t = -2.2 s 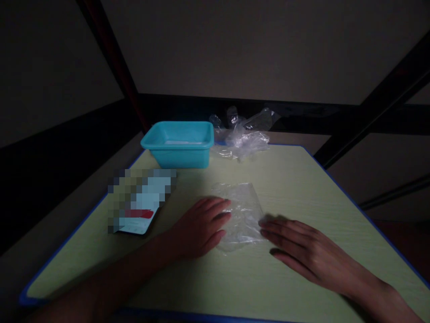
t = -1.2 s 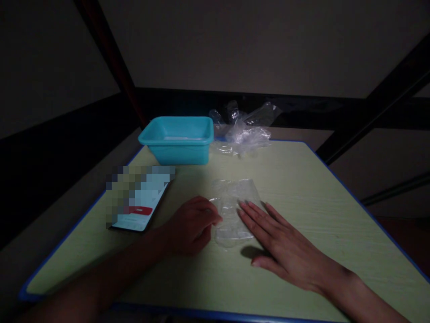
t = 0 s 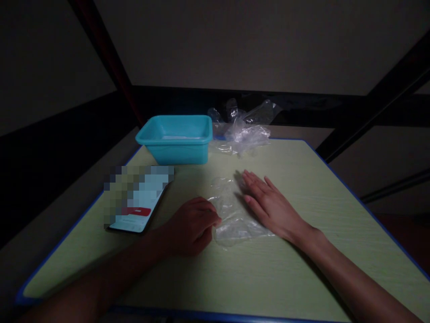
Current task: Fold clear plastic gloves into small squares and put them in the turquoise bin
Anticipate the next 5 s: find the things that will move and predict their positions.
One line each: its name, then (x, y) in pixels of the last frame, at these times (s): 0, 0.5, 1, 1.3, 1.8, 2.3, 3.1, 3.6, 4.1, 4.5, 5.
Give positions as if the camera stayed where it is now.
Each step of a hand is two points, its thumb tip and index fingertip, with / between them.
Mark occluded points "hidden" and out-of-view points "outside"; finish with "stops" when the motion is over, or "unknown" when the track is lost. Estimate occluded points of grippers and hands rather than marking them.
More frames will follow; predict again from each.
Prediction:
left hand: (210, 225)/(221, 227) (211, 224)/(222, 226) (212, 224)/(223, 227) (226, 246)/(243, 236) (220, 237)/(230, 229) (215, 232)/(225, 231) (228, 253)/(243, 219) stops

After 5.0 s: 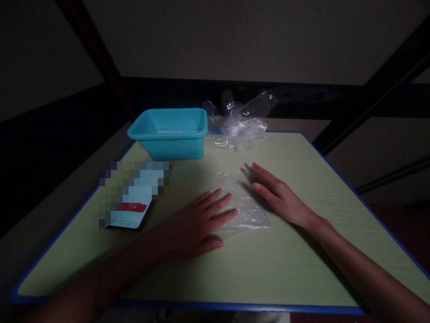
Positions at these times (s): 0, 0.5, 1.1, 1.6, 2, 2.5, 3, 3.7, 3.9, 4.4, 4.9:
left hand: (223, 247)/(237, 214) (224, 249)/(240, 221) (227, 245)/(239, 227) (226, 251)/(240, 227) (229, 243)/(240, 225) (229, 237)/(232, 220) (220, 218)/(223, 222) (219, 220)/(224, 223) (219, 220)/(224, 225) (218, 218)/(225, 213) (216, 213)/(223, 211)
right hand: (253, 185)/(246, 169) (285, 229)/(275, 232) (282, 237)/(275, 235) (281, 228)/(273, 231) (277, 225)/(269, 227) (273, 215)/(270, 221) (271, 222)/(269, 228) (260, 220)/(242, 206) (261, 219)/(242, 208) (263, 222)/(246, 207) (266, 223)/(246, 206)

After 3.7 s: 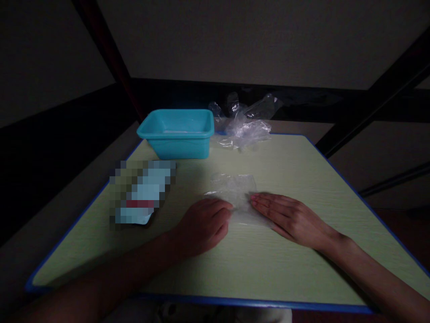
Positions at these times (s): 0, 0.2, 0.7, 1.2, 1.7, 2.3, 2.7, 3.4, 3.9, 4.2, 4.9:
clear plastic glove: (238, 201) (238, 202) (239, 202) (239, 204) (239, 207) (239, 201) (236, 192) stops
left hand: (225, 218)/(230, 222) (225, 219)/(230, 224) (223, 217)/(230, 212) (222, 212)/(228, 210) (219, 211)/(224, 214) (215, 209)/(220, 217) (215, 202)/(219, 205) (216, 203)/(216, 182) (216, 195)/(214, 178) stops
right hand: (265, 220)/(247, 206) (266, 219)/(247, 207) (268, 221)/(251, 206) (271, 222)/(252, 206) (271, 222)/(252, 208) (267, 205)/(261, 213) (254, 188)/(262, 198) (254, 185)/(252, 182) (253, 183)/(252, 177) (259, 184)/(259, 174) (261, 187)/(254, 174)

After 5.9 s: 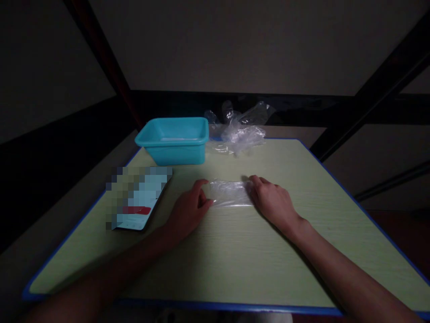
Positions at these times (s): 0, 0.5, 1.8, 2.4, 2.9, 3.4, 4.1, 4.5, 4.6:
left hand: (209, 202)/(210, 185) (209, 201)/(210, 184) (261, 214)/(243, 183) (244, 214)/(230, 183) (241, 213)/(230, 184) (242, 213)/(228, 184) (243, 214)/(229, 183) (242, 212)/(230, 183) (243, 213)/(232, 186)
right hand: (256, 188)/(251, 185) (230, 207)/(226, 187) (235, 211)/(226, 188) (231, 212)/(231, 186) (230, 212)/(235, 185) (235, 208)/(245, 183) (253, 206)/(252, 178) (255, 205)/(250, 204) (256, 204)/(251, 205)

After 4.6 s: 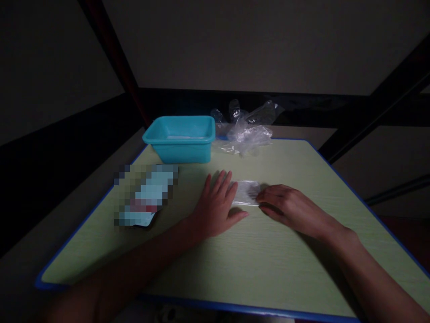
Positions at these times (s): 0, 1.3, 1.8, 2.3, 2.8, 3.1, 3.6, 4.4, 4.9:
clear plastic glove: (240, 193) (241, 191) (244, 196) (245, 193) (246, 197) (249, 217) (248, 225) (248, 229) (248, 229)
left hand: (248, 214)/(237, 185) (238, 203)/(240, 199) (242, 203)/(246, 200) (240, 200)/(246, 197) (241, 202)/(247, 200) (237, 223)/(241, 214) (240, 238)/(244, 233) (242, 243)/(240, 204) (241, 245)/(239, 204)
right hand: (262, 205)/(257, 206) (258, 205)/(256, 208) (262, 206)/(251, 199) (269, 201)/(254, 189) (259, 203)/(256, 205) (269, 227)/(264, 230) (263, 239)/(257, 241) (259, 268)/(249, 222) (261, 269)/(253, 223)

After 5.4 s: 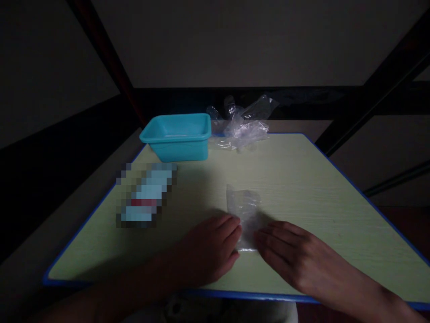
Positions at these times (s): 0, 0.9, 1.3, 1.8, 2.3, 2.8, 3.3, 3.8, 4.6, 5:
clear plastic glove: (245, 220) (246, 216) (247, 219) (247, 220) (248, 210) (247, 199) stops
left hand: (239, 254)/(244, 234) (236, 237)/(241, 231) (234, 236)/(240, 227) (231, 229)/(234, 228) (230, 219)/(235, 224) (230, 200)/(231, 212) (231, 199)/(233, 189) (231, 206)/(230, 177) (231, 203)/(229, 176) (229, 202)/(232, 181)
right hand: (263, 250)/(257, 253) (260, 247)/(249, 231) (263, 239)/(252, 225) (264, 238)/(254, 228) (266, 225)/(266, 239) (259, 200)/(264, 213) (257, 198)/(257, 205) (255, 197)/(254, 201) (257, 198)/(254, 190) (259, 198)/(256, 188)

